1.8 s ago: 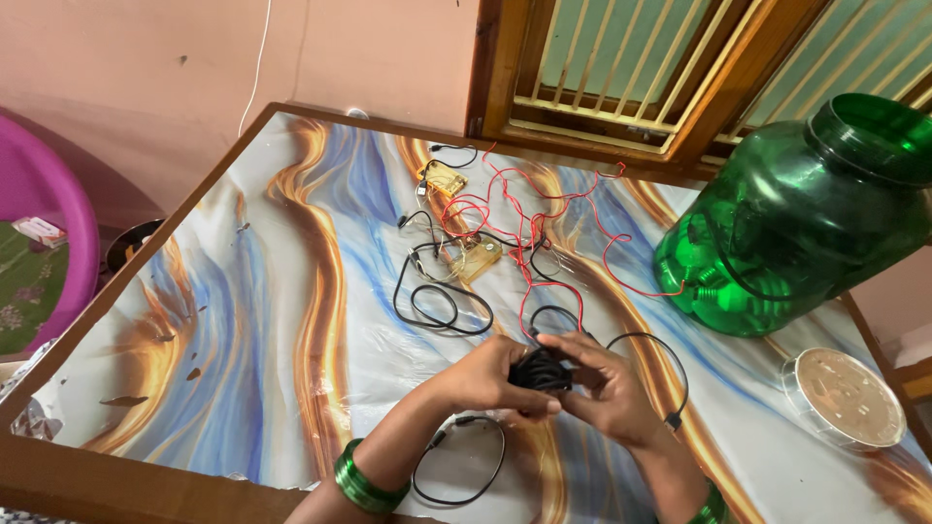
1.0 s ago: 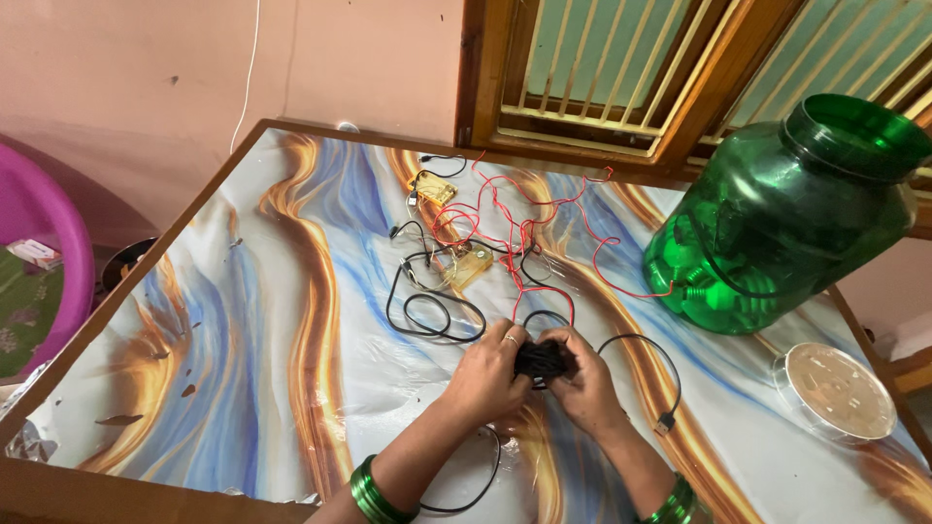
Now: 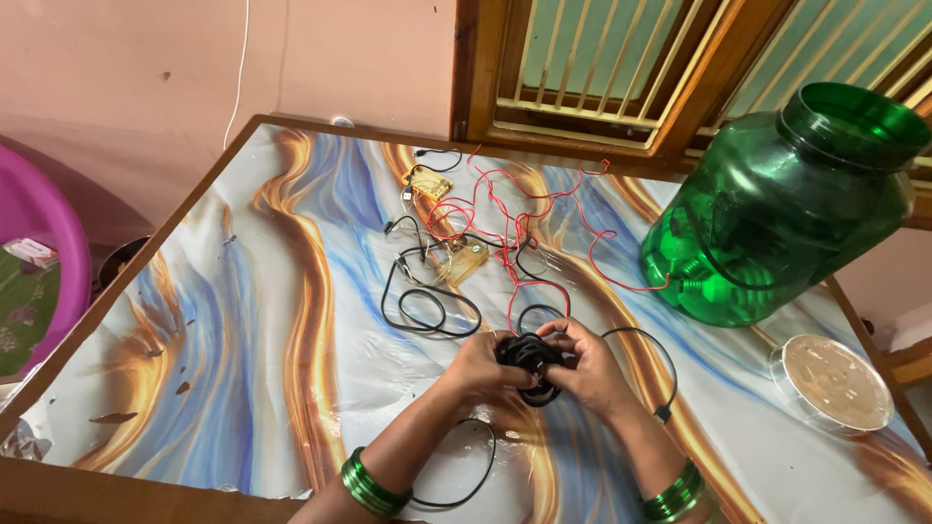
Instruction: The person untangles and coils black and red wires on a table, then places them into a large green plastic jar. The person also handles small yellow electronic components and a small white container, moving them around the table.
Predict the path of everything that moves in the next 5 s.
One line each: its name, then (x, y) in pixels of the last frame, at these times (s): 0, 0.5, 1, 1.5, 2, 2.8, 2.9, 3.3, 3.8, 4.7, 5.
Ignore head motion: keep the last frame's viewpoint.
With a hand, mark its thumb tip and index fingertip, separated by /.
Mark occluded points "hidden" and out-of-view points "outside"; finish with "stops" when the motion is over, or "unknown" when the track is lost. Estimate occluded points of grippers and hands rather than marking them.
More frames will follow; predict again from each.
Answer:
thick coiled black cable: (530, 364) (530, 357) (519, 359) (514, 342) (517, 362) (530, 360) (539, 371) (530, 365) (667, 254) hidden hidden
left hand: (531, 383)/(529, 359) (524, 375)/(523, 350) (524, 355)/(529, 344) (501, 337)/(511, 303) (525, 360)/(525, 331) (515, 358)/(525, 320) (520, 370)/(537, 326) (512, 365)/(530, 331) (537, 386)/(519, 324) (525, 380)/(523, 362) (522, 378)/(522, 359)
right hand: (545, 372)/(539, 336) (538, 378)/(529, 337) (541, 364)/(530, 339) (547, 352)/(559, 334) (589, 339)/(591, 326) (570, 337)/(551, 318) (571, 332)/(553, 323) (541, 346)/(535, 320) (632, 283)/(650, 247) (757, 155)/(815, 157) (739, 157)/(789, 127)

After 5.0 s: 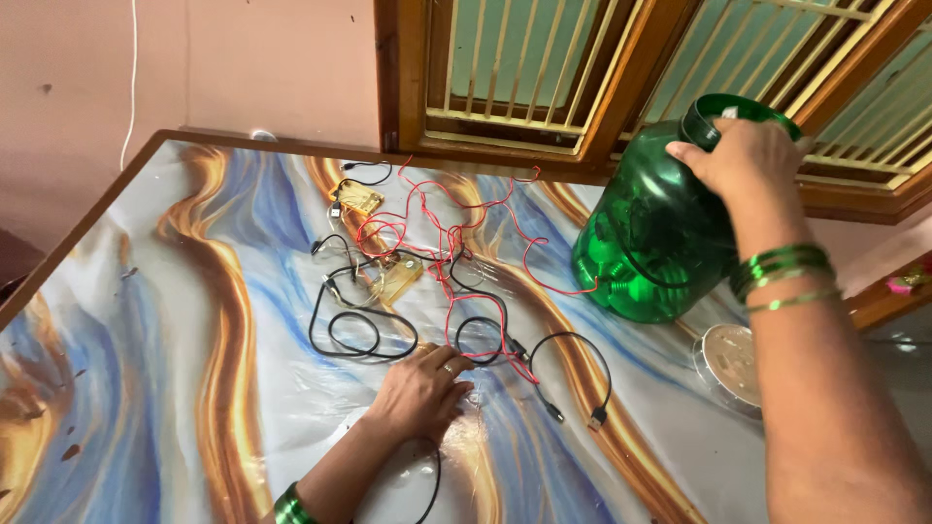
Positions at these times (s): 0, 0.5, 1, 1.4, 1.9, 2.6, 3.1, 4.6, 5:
short black USB cable: (588, 345) (588, 345) (588, 345) (588, 345) (588, 345) (566, 338) (566, 338) (479, 388) (480, 366)
left hand: (469, 387)/(468, 367) (471, 395)/(471, 376) (464, 393)/(465, 376) (466, 388)/(469, 371) (442, 357)/(440, 334) (488, 389)/(484, 342) (503, 389)/(508, 411) (493, 397)/(499, 387) (485, 374)/(493, 390)
right hand: (664, 150)/(708, 119) (567, 394)/(538, 365) (677, 337)/(672, 335) (889, 347)/(886, 347) (835, 336)/(861, 316) (567, 330)/(572, 329) (603, 324)/(601, 318) (501, 427)/(499, 407) (510, 408)/(507, 376)

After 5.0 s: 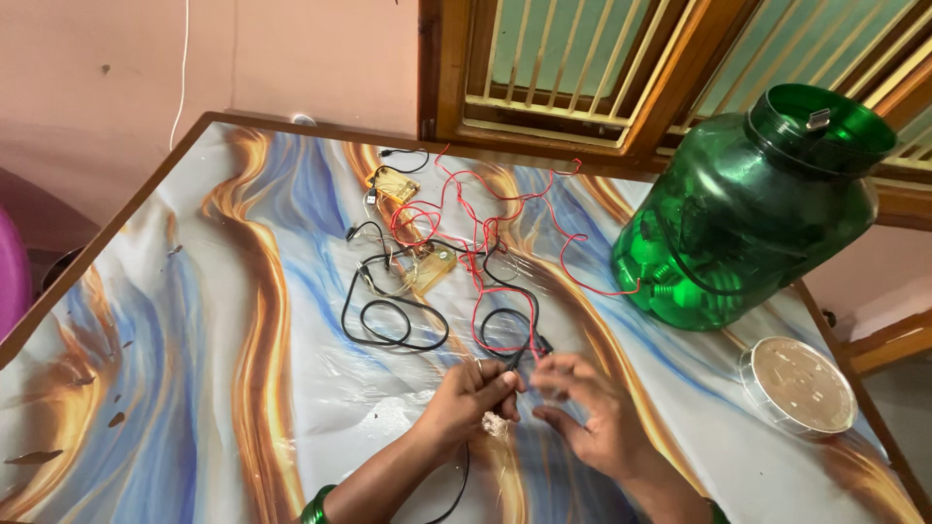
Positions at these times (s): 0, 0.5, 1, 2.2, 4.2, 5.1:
short black USB cable: (515, 365) (503, 371) (521, 400) (532, 386) hidden hidden
short black USB cable: (459, 486) (459, 486) (459, 486) (459, 486) (459, 486) (527, 387)
left hand: (513, 377)/(521, 394) (472, 338)/(492, 357) (522, 414)/(517, 417) (537, 395)/(529, 375) (431, 332)/(425, 328) (501, 403)/(493, 417)
right hand: (538, 412)/(537, 380) (516, 418)/(507, 402) (545, 428)/(532, 410) (540, 393)/(534, 359) (795, 147)/(823, 148) (556, 375)/(550, 374)

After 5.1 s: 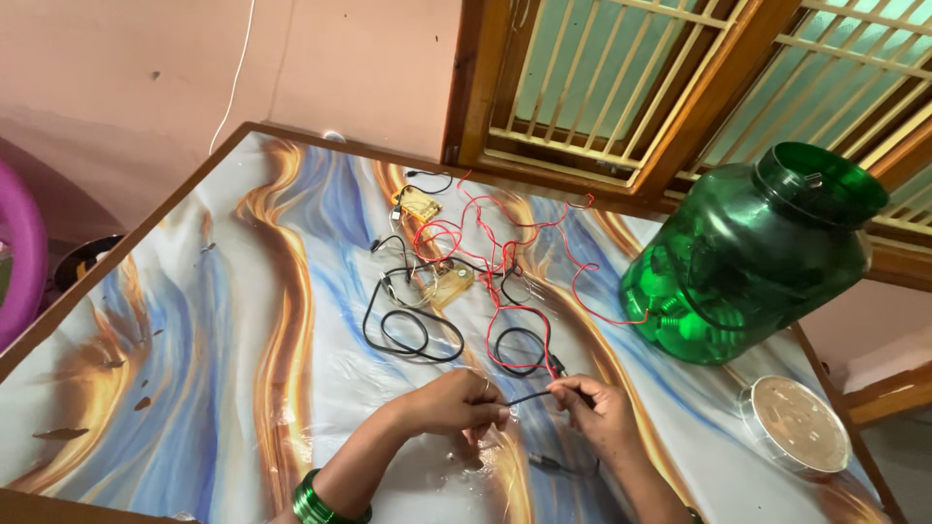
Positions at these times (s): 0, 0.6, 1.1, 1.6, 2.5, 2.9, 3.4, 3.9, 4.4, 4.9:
short black USB cable: (536, 397) (533, 416) (552, 424) (536, 395) (534, 402) (532, 417) (532, 422) (538, 412) (531, 409) (770, 300)
left hand: (506, 415)/(497, 428) (517, 403)/(512, 405) (544, 445)/(535, 465) (531, 415)/(533, 419) (513, 401)/(499, 402) (514, 414)/(492, 416) (512, 418)/(499, 422) (523, 406)/(520, 412) (506, 376)/(505, 372) (506, 388)/(499, 377)
right hand: (559, 393)/(552, 391) (553, 424)/(542, 406) (545, 418)/(533, 396) (534, 412)/(522, 390) (541, 408)/(533, 393) (531, 426)/(525, 403) (542, 431)/(521, 412) (533, 416)/(531, 390) (522, 435)/(522, 380) (729, 289)/(743, 267)

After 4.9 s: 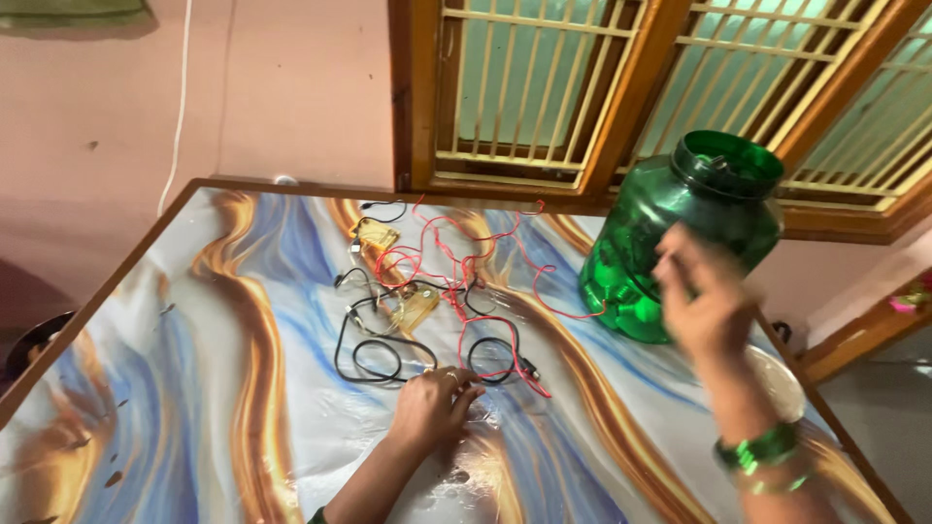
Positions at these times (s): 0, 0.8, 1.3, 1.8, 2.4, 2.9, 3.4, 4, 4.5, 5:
long black USB cable: (384, 345) (384, 345) (384, 345) (363, 335) (479, 316) (497, 369) (480, 358) (478, 320) (510, 406) (536, 328)
left hand: (482, 389)/(474, 380) (458, 373)/(452, 368) (440, 376)/(430, 356) (463, 378)/(446, 319) (433, 360)/(417, 307) (481, 414)/(492, 362) (385, 327)/(376, 326) (387, 333)/(364, 336) (499, 412)/(479, 409) (385, 335)/(387, 330)
right hand: (668, 263)/(675, 241) (712, 141)/(736, 163) (677, 185)/(688, 179) (465, 341)/(471, 312) (535, 372)/(537, 367) (516, 437)/(518, 426) (579, 397)/(574, 385) (628, 340)/(627, 337) (523, 420)/(525, 417) (701, 333)/(687, 344)

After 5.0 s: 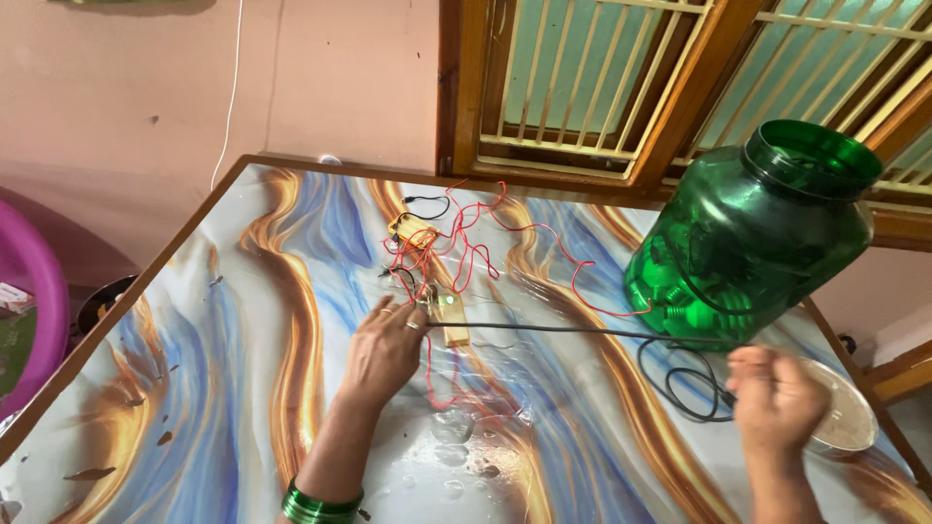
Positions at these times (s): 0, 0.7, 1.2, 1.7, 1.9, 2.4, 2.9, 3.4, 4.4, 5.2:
long black USB cable: (582, 330) (694, 381) (591, 361) (681, 403) (684, 398) (666, 408) (622, 429) (630, 381) (598, 408) (588, 431)
left hand: (421, 325)/(423, 320) (464, 354)/(479, 350) (453, 340)/(460, 334) (441, 332)/(437, 314) (536, 448)/(542, 371) (413, 323)/(416, 321) (564, 427)/(564, 417) (515, 387)/(507, 402) (500, 356)/(497, 360) (489, 350)/(510, 342)
right hand: (756, 347)/(739, 357) (683, 306)/(728, 240) (622, 384)/(619, 373) (791, 341)/(773, 349) (615, 460)/(606, 454) (868, 349)/(851, 364) (617, 419)/(609, 411) (669, 337)/(683, 320) (534, 437)/(524, 424) (512, 434)/(505, 416)

